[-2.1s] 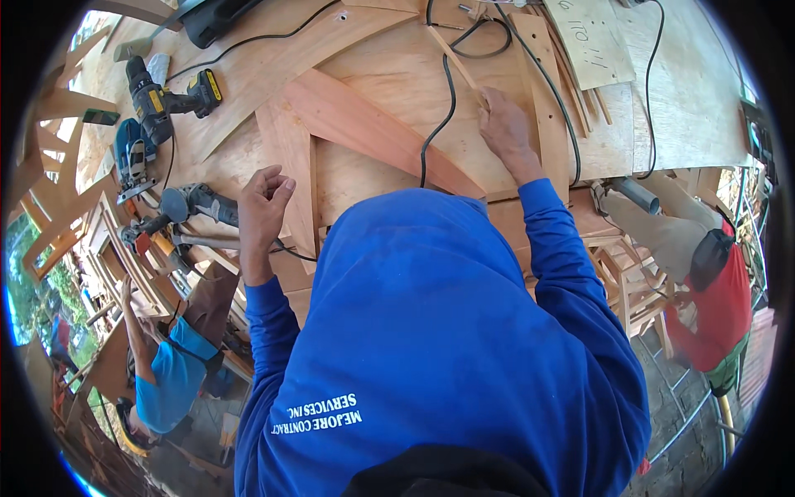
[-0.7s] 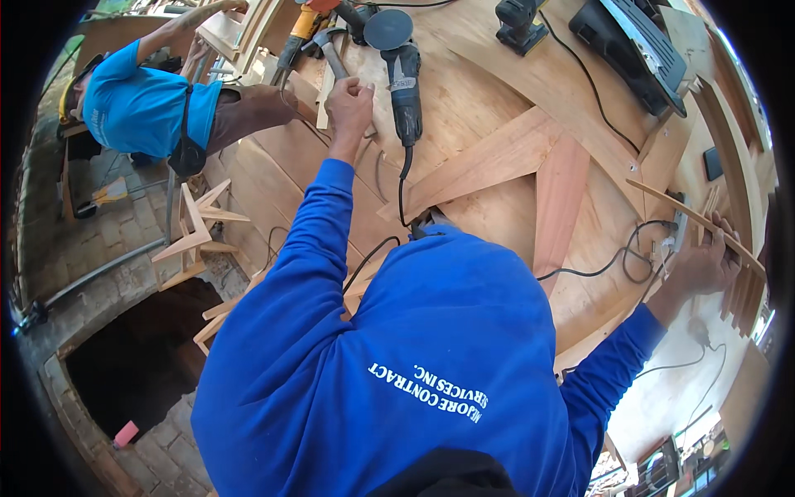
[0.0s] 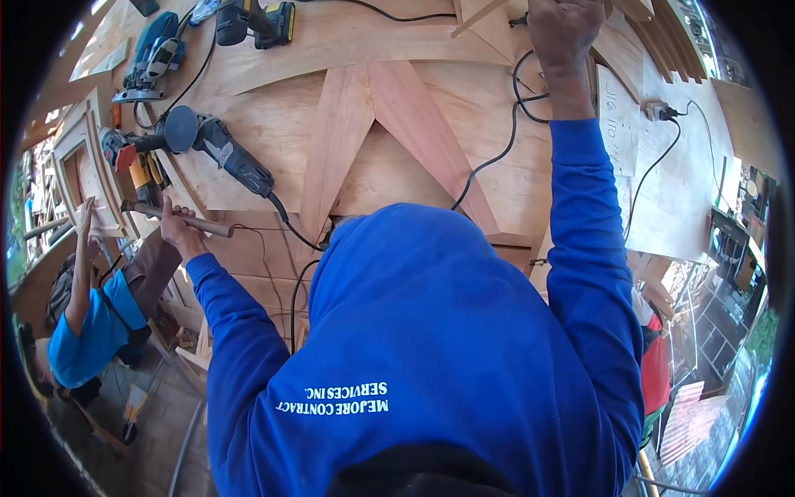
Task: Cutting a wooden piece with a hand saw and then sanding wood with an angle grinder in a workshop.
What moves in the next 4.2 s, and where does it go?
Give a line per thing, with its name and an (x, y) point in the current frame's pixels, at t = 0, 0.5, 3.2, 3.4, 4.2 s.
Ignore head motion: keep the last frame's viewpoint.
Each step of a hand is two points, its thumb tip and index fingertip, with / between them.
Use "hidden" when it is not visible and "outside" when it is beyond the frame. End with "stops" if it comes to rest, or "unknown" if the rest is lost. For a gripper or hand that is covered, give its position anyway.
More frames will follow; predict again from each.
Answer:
thin curved wooden strip: (478, 16) (449, 31) (490, 20) outside outside
claw hammer with wooden handle: (174, 217) (156, 253) hidden hidden (283, 152)
left hand: (171, 196)/(177, 201) (144, 224)/(147, 226) unknown

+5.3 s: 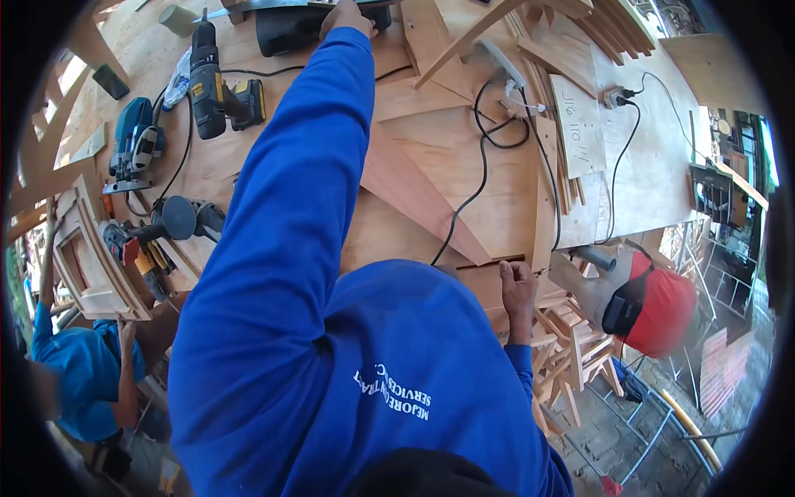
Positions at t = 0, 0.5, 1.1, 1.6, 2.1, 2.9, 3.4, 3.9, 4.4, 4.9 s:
hand saw with orange and black handle: (304, 5) outside (293, 21) (392, 203) (437, 212) (442, 213) (397, 250) (385, 256) (453, 203) (468, 198)
black power cord: (477, 193) (477, 193) (477, 193) (477, 193) (477, 193) (477, 193) (449, 229) (516, 269) (532, 201) (532, 201)
left hand: outside/(353, 10) (349, 0)/(330, 11) (320, 24)/(306, 28) (384, 238)/(369, 225) (438, 249)/(416, 226) (444, 253)/(419, 234) (392, 270)/(363, 245) (381, 274)/(353, 246) (454, 227)/(431, 209) (468, 218)/(441, 206)
right hand: (502, 262)/(504, 273) (515, 250)/(518, 253) (537, 227)/(539, 229) (477, 107)/(477, 95) (449, 88)/(456, 74) (441, 95)/(445, 70) (459, 234)/(461, 219) (528, 266)/(526, 261) (445, 92)/(440, 64) (460, 104)/(445, 96)

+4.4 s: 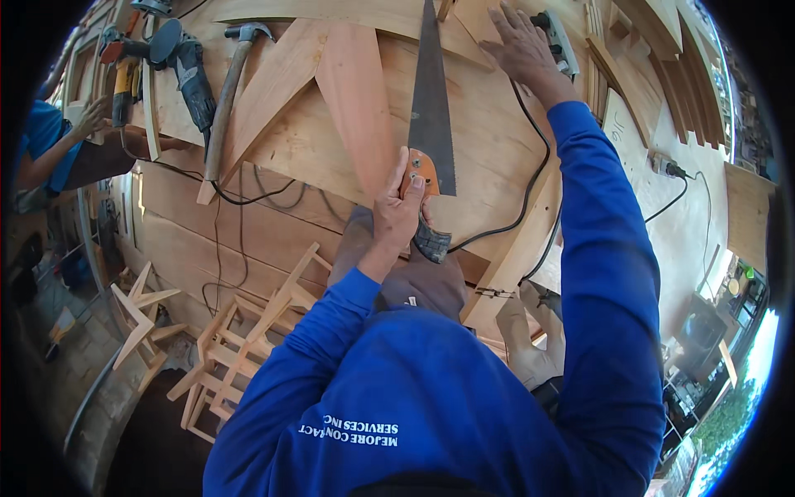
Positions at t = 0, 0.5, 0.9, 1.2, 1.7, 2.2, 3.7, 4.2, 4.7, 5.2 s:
hand saw with orange and black handle: (430, 130) (454, 141) (453, 138) (449, 129) (444, 98) (450, 121) (446, 104) (445, 96) (446, 108) (418, 106)
left hand: (421, 175)/(406, 147) (444, 176)/(421, 153) (443, 182)/(423, 156) (445, 157)/(421, 132) (442, 146)/(417, 122) (444, 153)/(419, 129) (439, 147)/(415, 122) (441, 138)/(417, 113) (440, 142)/(417, 117) (418, 153)/(392, 127)
right hand: (487, 38)/(497, 10) (500, 64)/(486, 48) (490, 56)/(478, 47) (494, 43)/(485, 27) unknown

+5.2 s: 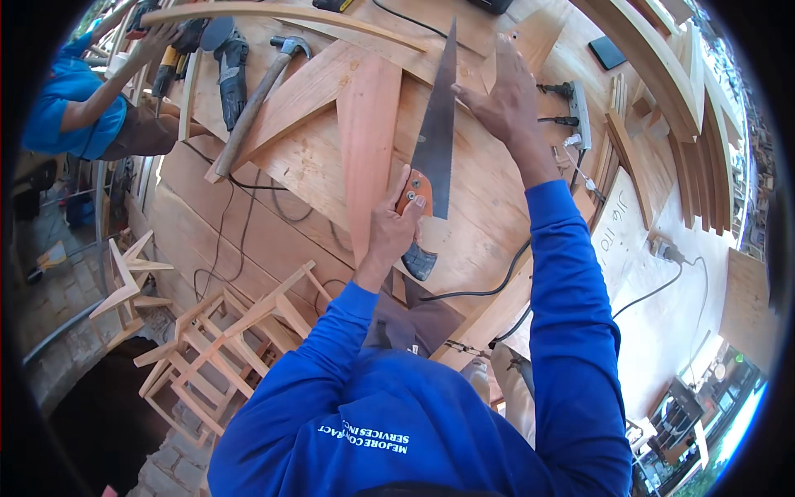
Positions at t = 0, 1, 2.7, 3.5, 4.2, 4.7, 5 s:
thin curved wooden strip: (286, 12) (670, 124) outside outside outside outside outside
claw hammer with wooden handle: (256, 102) (256, 102) (231, 60) hidden outside outside (300, 138)
hand saw with orange and black handle: (434, 155) (378, 109) (366, 92) stops
left hand: (426, 199)/(409, 168) (365, 164)/(360, 142) (254, 33)/(255, 39) outside unknown
right hand: (461, 83)/(499, 40) (668, 129)/(659, 90) outside outside outside (530, 142)/(534, 146) (567, 162)/(572, 169)

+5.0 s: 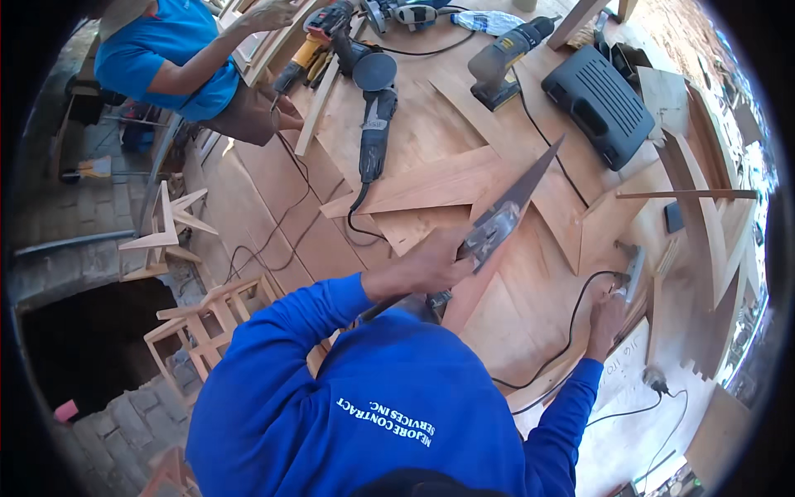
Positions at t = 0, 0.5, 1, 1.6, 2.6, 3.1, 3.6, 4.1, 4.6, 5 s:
thin curved wooden strip: (686, 194) (686, 194) (686, 194) (686, 194) (660, 211) (655, 215) (650, 207) (688, 194) (691, 200) (647, 194)
claw hammer with wooden handle: (453, 258) (372, 282) (373, 281) (363, 271) hidden hidden hidden (440, 160) (416, 123) (407, 144)
hand saw with orange and black handle: (512, 203) (512, 203) (512, 203) (512, 203) (512, 203) (512, 203) (512, 203) (512, 203) (512, 203) (478, 235)
small metal drill bit: hidden (428, 79) (386, 48) hidden hidden hidden hidden hidden hidden hidden
left hand: (477, 260)/(475, 250) (393, 282)/(389, 279) (389, 284)/(384, 281) (387, 276)/(383, 270) (739, 123)/(742, 114) unknown
right hand: (608, 295)/(609, 300) (423, 79)/(425, 80) (377, 59)/(384, 53) (363, 58)/(359, 52) (730, 173)/(723, 171) (734, 180)/(728, 177) (732, 186)/(726, 186) (726, 183)/(729, 181) (722, 198)/(724, 187) (714, 179)/(704, 181)

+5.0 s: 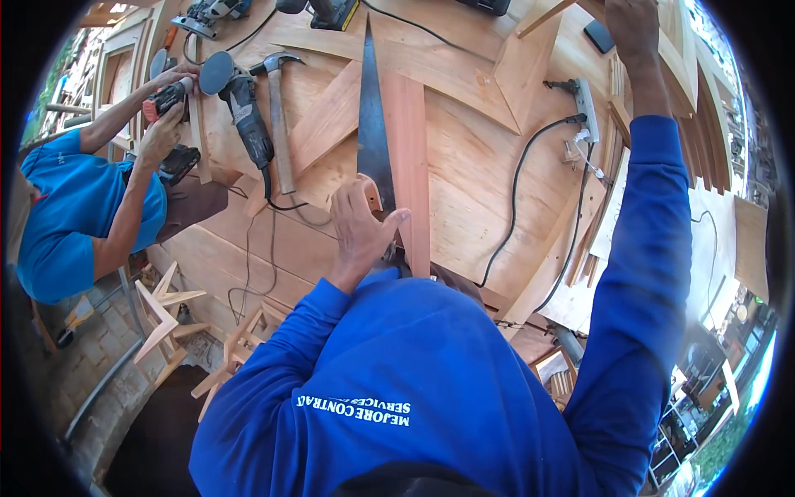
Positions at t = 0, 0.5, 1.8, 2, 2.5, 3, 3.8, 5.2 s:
thin curved wooden strip: (544, 17) outside hidden hidden hidden hidden hidden hidden
hand saw with orange and black handle: (374, 155) (376, 161) (495, 146) (486, 158) (487, 138) (483, 140) (498, 121) (494, 115)
left hand: (401, 205)/(370, 184) (386, 202)/(367, 190) (481, 177)/(466, 146) (477, 179)/(463, 147) (472, 172)/(458, 138) (456, 171)/(448, 144) (475, 152)/(462, 128) (469, 153)/(457, 126)

